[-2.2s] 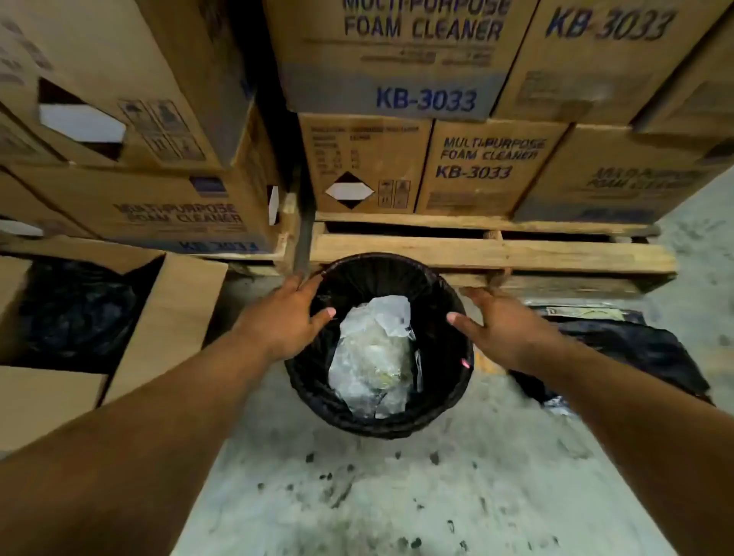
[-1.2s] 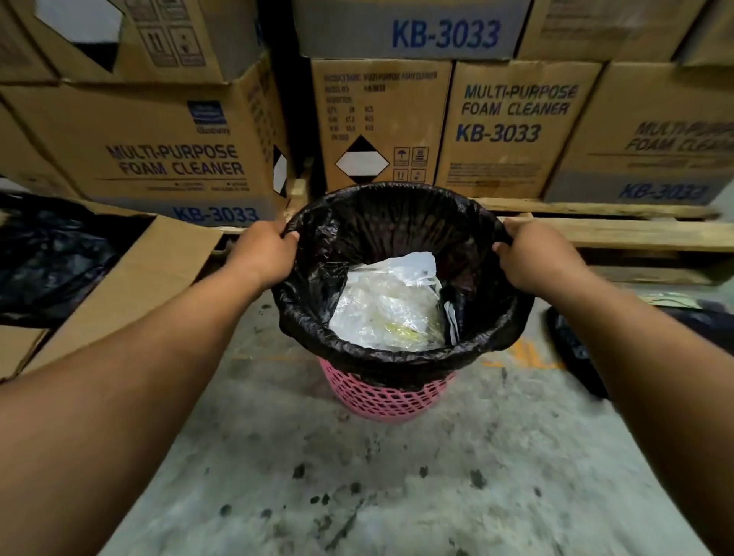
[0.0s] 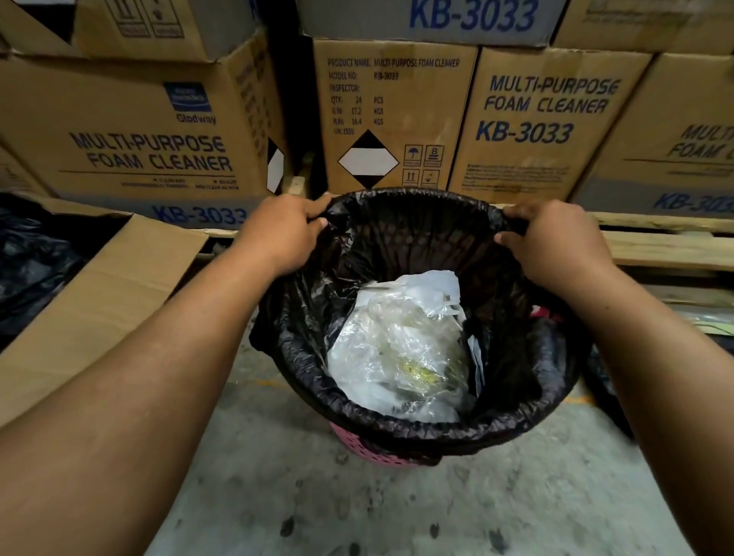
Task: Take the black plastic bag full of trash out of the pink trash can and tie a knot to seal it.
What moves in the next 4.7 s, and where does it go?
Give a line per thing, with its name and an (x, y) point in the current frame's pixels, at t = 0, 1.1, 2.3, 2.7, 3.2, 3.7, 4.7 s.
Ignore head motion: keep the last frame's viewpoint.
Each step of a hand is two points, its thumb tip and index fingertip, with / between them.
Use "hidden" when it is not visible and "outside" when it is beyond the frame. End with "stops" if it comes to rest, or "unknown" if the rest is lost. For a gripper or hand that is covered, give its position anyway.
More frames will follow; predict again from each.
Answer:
black plastic bag filled with trash: (415, 326) (417, 325) (429, 329) (435, 338) (428, 356) (442, 352) (429, 334)
left hand: (326, 216)/(329, 192) (370, 214)/(361, 175) (324, 226)/(299, 246) (310, 275)/(266, 224) (251, 214)/(238, 211) (400, 48)/outside (521, 41)/outside
right hand: (495, 232)/(504, 209) (459, 211)/(472, 198) (555, 264)/(590, 278) (596, 312)/(611, 305) (733, 298)/outside (651, 79)/(634, 42) (498, 178)/(480, 177)

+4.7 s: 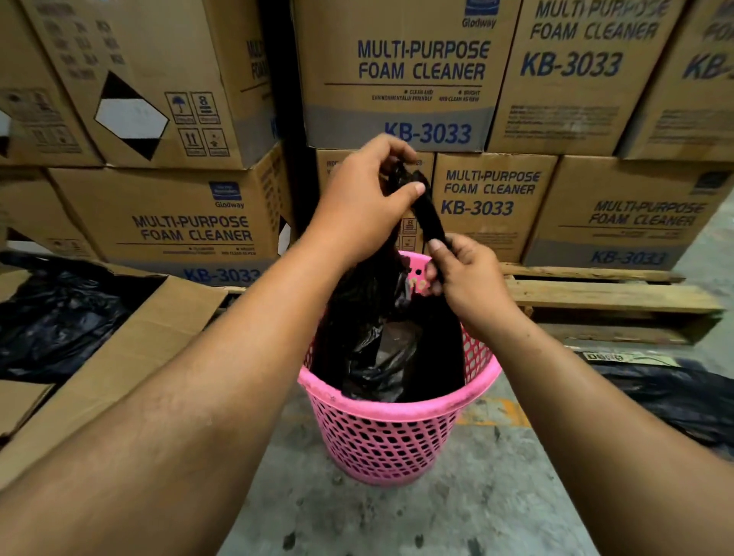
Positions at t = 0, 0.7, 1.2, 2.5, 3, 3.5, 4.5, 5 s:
black plastic bag filled with trash: (387, 332) (391, 334) (400, 340) (387, 326) (384, 341) (384, 348) stops
left hand: (420, 183)/(416, 162) (404, 236)/(410, 238) (420, 268)/(423, 279) (361, 235)/(365, 228) (309, 269)/(313, 264) (319, 230)/(322, 229) (401, 214)/(380, 193) (398, 250)/(402, 250)
right hand: (431, 244)/(420, 244) (421, 223)/(416, 254) (423, 235)/(441, 237) (429, 217)/(424, 242) (462, 268)/(478, 296) (451, 241)/(461, 256) (420, 272)/(409, 262) (410, 266)/(407, 290)

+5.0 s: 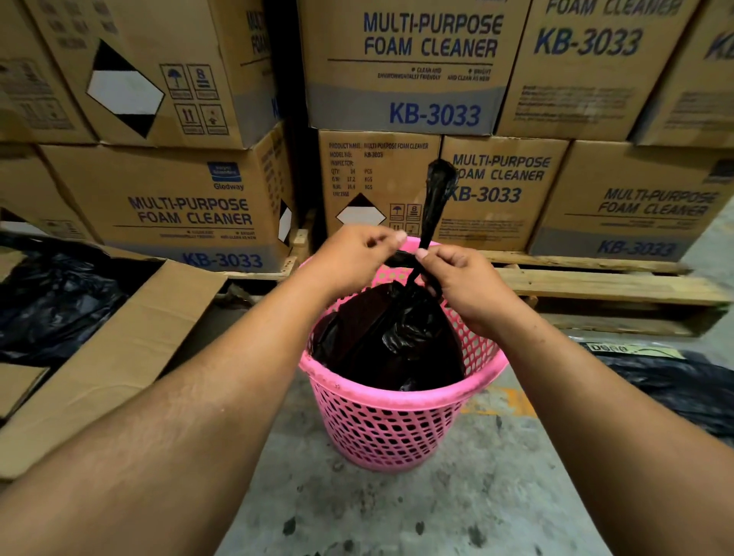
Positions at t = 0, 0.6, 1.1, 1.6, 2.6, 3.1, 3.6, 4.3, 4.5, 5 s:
black plastic bag filled with trash: (390, 338) (397, 341) (394, 342) (398, 338) (387, 330) (388, 335) (395, 336) (392, 343) (394, 363) (391, 394)
left hand: (404, 233)/(408, 233) (408, 272)/(408, 288) (406, 269)/(401, 290) (398, 267)/(404, 283) (368, 232)/(365, 235) (361, 245)/(365, 248) (430, 248)/(423, 249) (387, 226)/(381, 219) (372, 250)/(365, 241) (357, 238)/(347, 238)
right hand: (416, 250)/(413, 275) (426, 267)/(413, 250) (430, 280)/(415, 281) (423, 296)/(404, 268) (434, 261)/(426, 256) (465, 258)/(451, 252) (419, 208)/(417, 171) (402, 250)/(410, 250) (397, 247)/(414, 240) (409, 201)/(431, 201)

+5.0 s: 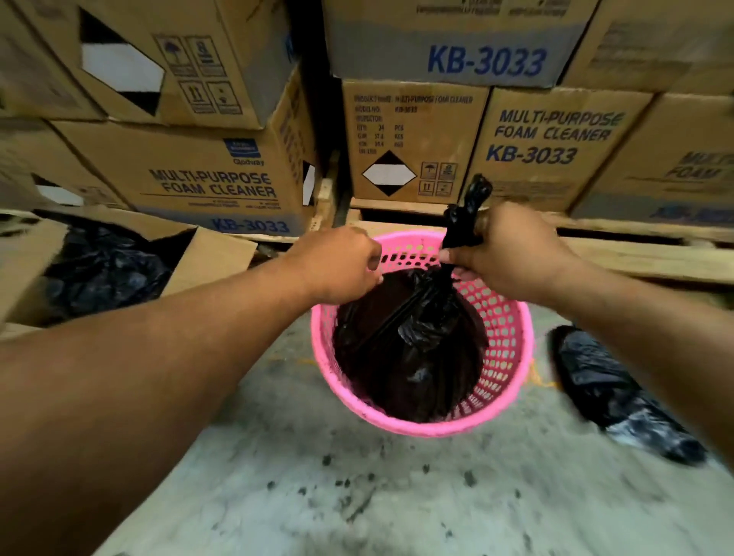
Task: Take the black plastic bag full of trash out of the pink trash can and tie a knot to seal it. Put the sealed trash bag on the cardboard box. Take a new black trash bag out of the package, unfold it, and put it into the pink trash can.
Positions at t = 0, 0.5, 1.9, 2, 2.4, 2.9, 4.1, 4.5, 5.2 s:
black plastic bag filled with trash: (411, 344) (423, 246) (135, 303) (140, 307) (150, 318) (150, 318) (150, 318) hidden hidden
empty black trash bag: (614, 384) (614, 384) (614, 384) (614, 384) (614, 384) (614, 384) (614, 384) (614, 384) (674, 375)

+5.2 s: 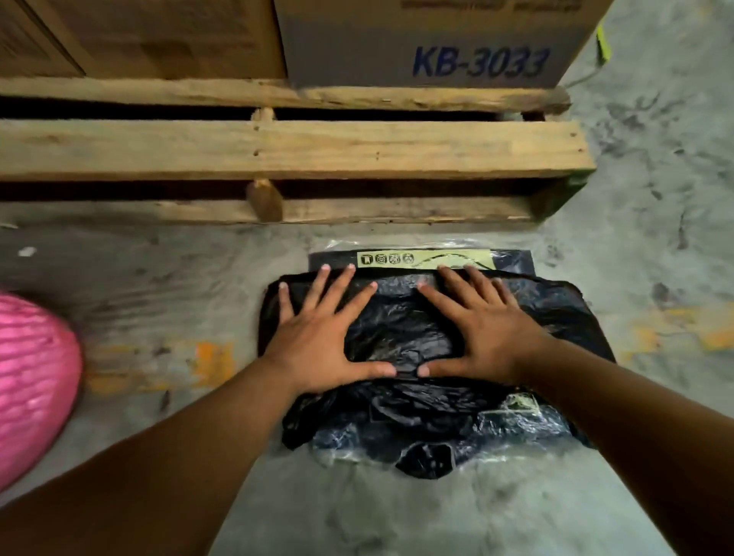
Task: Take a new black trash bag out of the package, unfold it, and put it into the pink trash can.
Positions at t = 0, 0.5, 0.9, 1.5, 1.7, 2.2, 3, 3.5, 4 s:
empty black trash bag: (419, 338) (420, 325) (421, 327) (422, 329) (422, 330) (421, 337) (413, 82) outside outside
left hand: (391, 367)/(372, 280) (359, 383)/(333, 291) (380, 348)/(364, 279) (378, 393)/(363, 297) (375, 355)/(360, 286) (351, 368)/(353, 316) outside outside unknown
right hand: (423, 368)/(423, 280) (464, 369)/(476, 290) (457, 337)/(460, 279) (462, 398)/(460, 298) (460, 350)/(468, 283) (466, 370)/(460, 317) outside outside unknown

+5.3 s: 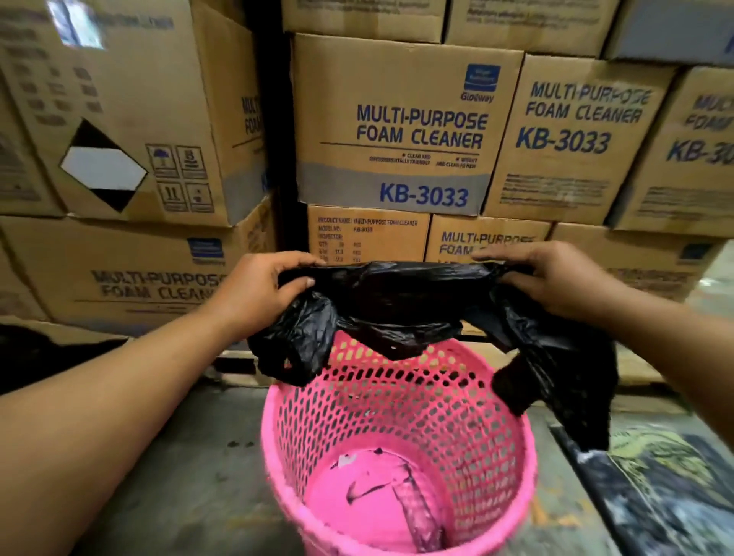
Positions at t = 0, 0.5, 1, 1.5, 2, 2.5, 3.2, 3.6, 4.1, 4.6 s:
empty black trash bag: (419, 304) (402, 382) (408, 426) (399, 425) (406, 421) (413, 401) (399, 387) (400, 385) (397, 386) (402, 391)
left hand: (311, 280)/(325, 264) (351, 351)/(352, 323) (360, 379)/(362, 380) (356, 356)/(342, 377) (374, 326)/(368, 338) (339, 356)/(356, 349) (319, 338)/(338, 330) (366, 345)/(332, 340) (314, 331)/(333, 333) (309, 326)/(329, 328)
right hand: (500, 278)/(472, 257) (455, 354)/(443, 321) (424, 426)/(427, 368) (406, 413)/(398, 378) (404, 368)/(427, 396) (428, 356)/(427, 356) (434, 348)/(431, 344) (407, 346)/(410, 336) (412, 327)/(402, 331) (424, 344)/(419, 322)

